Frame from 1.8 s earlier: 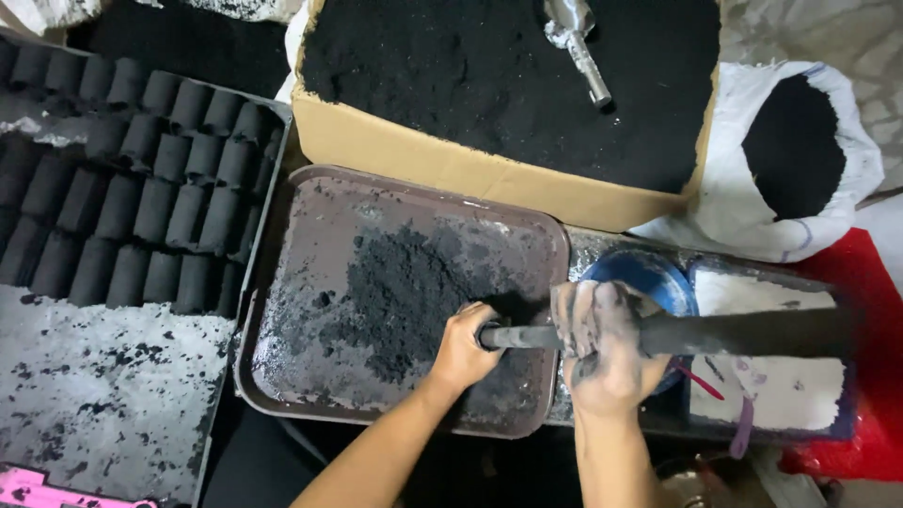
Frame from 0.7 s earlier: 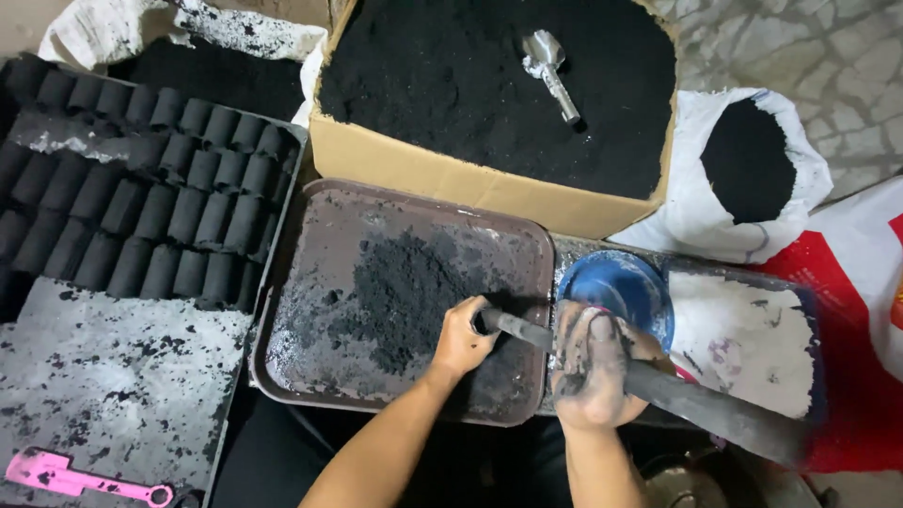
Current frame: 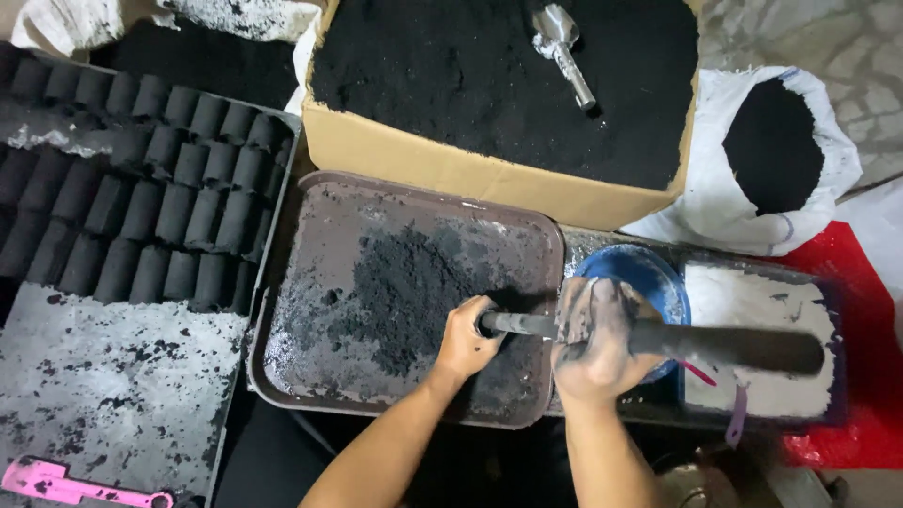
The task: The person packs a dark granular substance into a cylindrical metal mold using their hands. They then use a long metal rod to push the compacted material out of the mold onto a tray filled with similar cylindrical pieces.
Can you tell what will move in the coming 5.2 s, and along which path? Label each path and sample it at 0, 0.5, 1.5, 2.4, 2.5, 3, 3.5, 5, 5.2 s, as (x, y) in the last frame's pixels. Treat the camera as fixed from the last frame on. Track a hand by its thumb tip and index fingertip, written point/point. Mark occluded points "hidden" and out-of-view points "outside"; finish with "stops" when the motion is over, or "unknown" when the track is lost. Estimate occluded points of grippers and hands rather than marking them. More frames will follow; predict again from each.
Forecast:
long metal rod: (610, 336) (602, 276) (591, 294) (617, 316) (623, 327) (625, 336) (643, 354) (634, 391) (663, 421)
left hand: (504, 321)/(496, 322) (500, 319)/(494, 320) (506, 345)/(501, 334) (504, 331)/(492, 333) (509, 324)/(503, 319) (514, 325)/(507, 326) (509, 349)/(503, 340) (508, 337)/(506, 327) (512, 338)/(508, 317)
right hand: (601, 281)/(595, 313) (577, 247)/(578, 270) (552, 245)/(565, 312) (612, 273)/(588, 305) (624, 279)/(595, 318) (629, 305)/(636, 298) (611, 299)/(603, 363) (632, 347)/(610, 392) (687, 392)/(657, 423)

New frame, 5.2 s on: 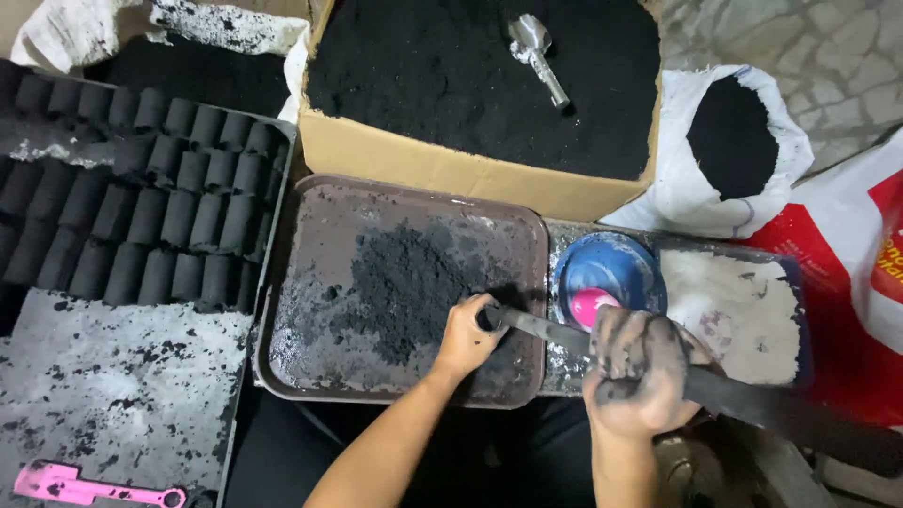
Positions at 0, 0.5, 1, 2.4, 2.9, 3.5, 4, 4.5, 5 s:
long metal rod: (639, 365) (593, 363) (586, 312) (606, 343) (599, 346) (571, 271) (574, 304) (564, 256) (571, 279)
left hand: (507, 323)/(502, 304) (490, 327)/(495, 314) (498, 313)/(494, 315) (504, 318)/(502, 313) (498, 319)/(498, 315) (505, 317)/(500, 314) (503, 316)/(500, 316) (496, 339)/(495, 332) (503, 332)/(490, 325)
right hand: (657, 338)/(635, 369) (590, 327)/(583, 364) (583, 286)/(588, 314) (571, 298)/(590, 335) (573, 309)/(577, 332) (535, 254)/(547, 244) (543, 266)/(554, 270) (541, 224)/(547, 283) (535, 258)/(551, 290)

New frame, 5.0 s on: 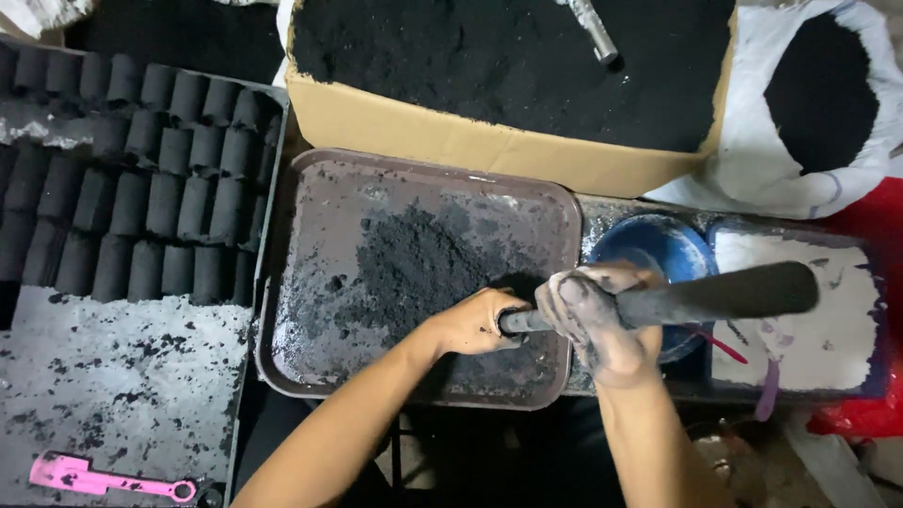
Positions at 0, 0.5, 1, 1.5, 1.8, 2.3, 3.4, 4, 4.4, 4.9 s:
long metal rod: (612, 309) (642, 329) (648, 328) (646, 341) (645, 343) (643, 332) (646, 308) (588, 362) (606, 406) (654, 335)
cylindrical metal mold: (506, 325) (502, 322) (505, 327) (505, 327) (508, 329) (508, 330) (507, 333) (506, 334) (510, 343) (512, 344)
left hand: (523, 340)/(508, 332) (501, 338)/(509, 301) (508, 362)/(491, 299) (487, 356)/(478, 293) (520, 345)/(500, 305) (516, 364)/(510, 310) (530, 347)/(514, 341) (517, 331)/(518, 322) (528, 341)/(528, 335) (529, 355)/(518, 348)
right hand: (564, 278)/(583, 322) (632, 293)/(640, 310) (636, 284)/(672, 298) (637, 296)/(654, 320) (626, 299)/(632, 330) (628, 294)/(619, 333) (605, 276)/(608, 320) (566, 310)/(591, 310) (570, 334)/(584, 346) (653, 293)/(656, 354)

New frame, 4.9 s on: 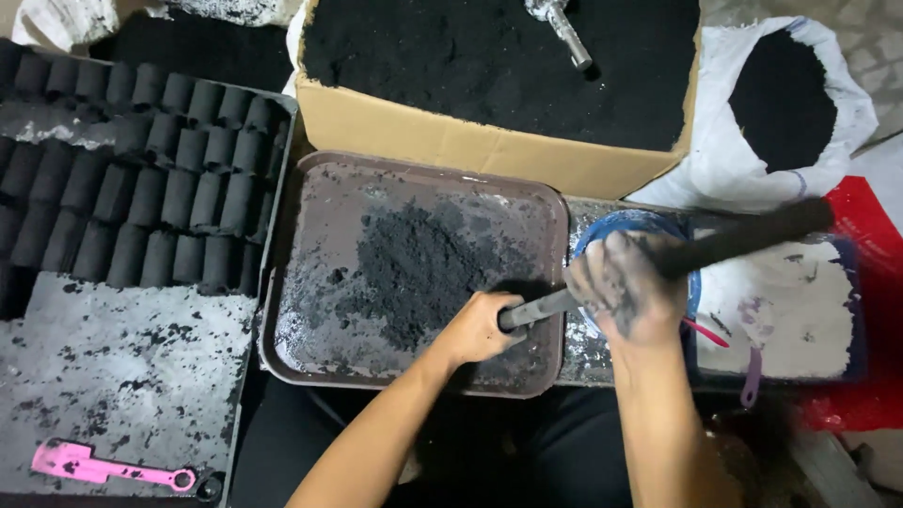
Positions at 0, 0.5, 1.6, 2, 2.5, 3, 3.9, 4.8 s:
long metal rod: (628, 277) (632, 263) (640, 404) (615, 410) (635, 306) (624, 266) (724, 387) (634, 345)
left hand: (523, 332)/(512, 325) (524, 329)/(513, 325) (508, 336)/(512, 310) (514, 318)/(514, 311) (523, 311)/(516, 312) (525, 309)/(519, 310) (522, 325)/(514, 318) (525, 310)/(516, 313)
right hand: (624, 237)/(631, 295) (602, 242)/(606, 279) (652, 349)/(634, 399) (656, 390)/(602, 408) (622, 263)/(608, 292) (594, 249)/(609, 225) (782, 362)/(727, 393) (619, 316)/(616, 325)

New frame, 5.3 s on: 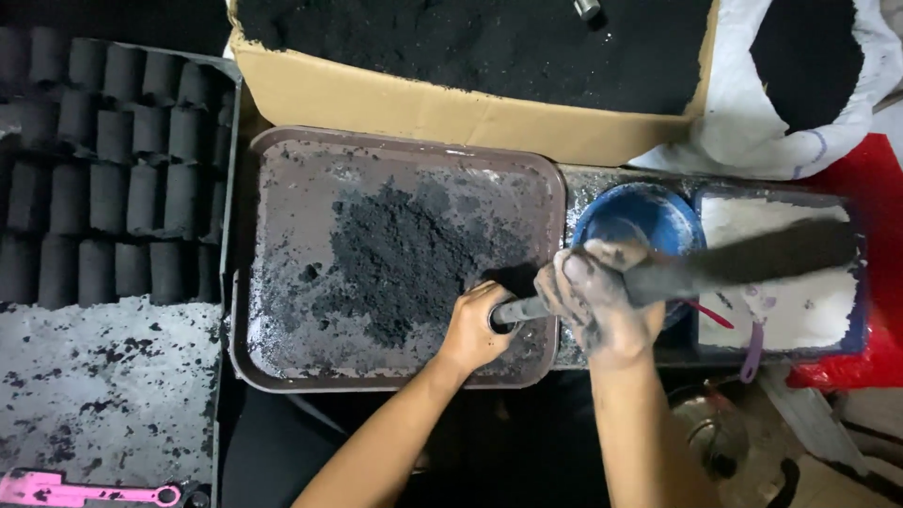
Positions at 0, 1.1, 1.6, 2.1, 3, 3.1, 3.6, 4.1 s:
long metal rod: (621, 286) (746, 473) (735, 435) (669, 398) (635, 388) (622, 380) (705, 429) (648, 373)
cylindrical metal mold: (499, 317) (511, 340) (504, 349) stops
left hand: (516, 308)/(507, 317) (527, 372)/(528, 318) (473, 341)/(474, 314) (441, 323)/(445, 304) (437, 367)/(426, 308) (444, 358)/(458, 306) (402, 332)/(409, 321) (414, 308)/(423, 298)
right hand: (571, 271)/(580, 282) (751, 421)/(762, 450) (789, 379)/(745, 420) (714, 351)/(668, 390) (640, 325)/(616, 380) (622, 316)/(597, 382) (722, 356)/(677, 434) (653, 321)/(637, 342)

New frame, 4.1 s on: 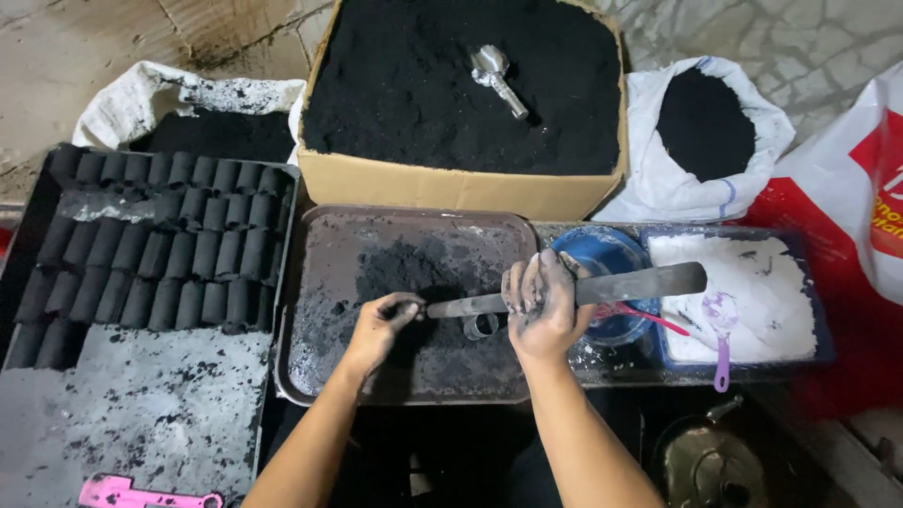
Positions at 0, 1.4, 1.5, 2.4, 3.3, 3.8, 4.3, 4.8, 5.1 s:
long metal rod: (553, 294) (567, 290) (565, 291) (604, 313) (575, 284) (572, 327) (572, 306) (553, 291) (562, 294)
left hand: (417, 308)/(424, 301) (423, 292)/(431, 284) (443, 306)/(449, 294) (513, 346)/(496, 297) (505, 330)/(496, 323) (492, 325)/(493, 324) (501, 331)/(497, 327) (500, 331)/(493, 327) (492, 327)/(488, 324)
right hand: (553, 263)/(539, 270) (594, 273)/(567, 261) (594, 272)/(563, 265) (615, 294)/(602, 277) (565, 274)/(565, 247) (573, 298)/(572, 321) (555, 272)/(546, 308) (528, 267)/(532, 269) (549, 287)/(547, 272)

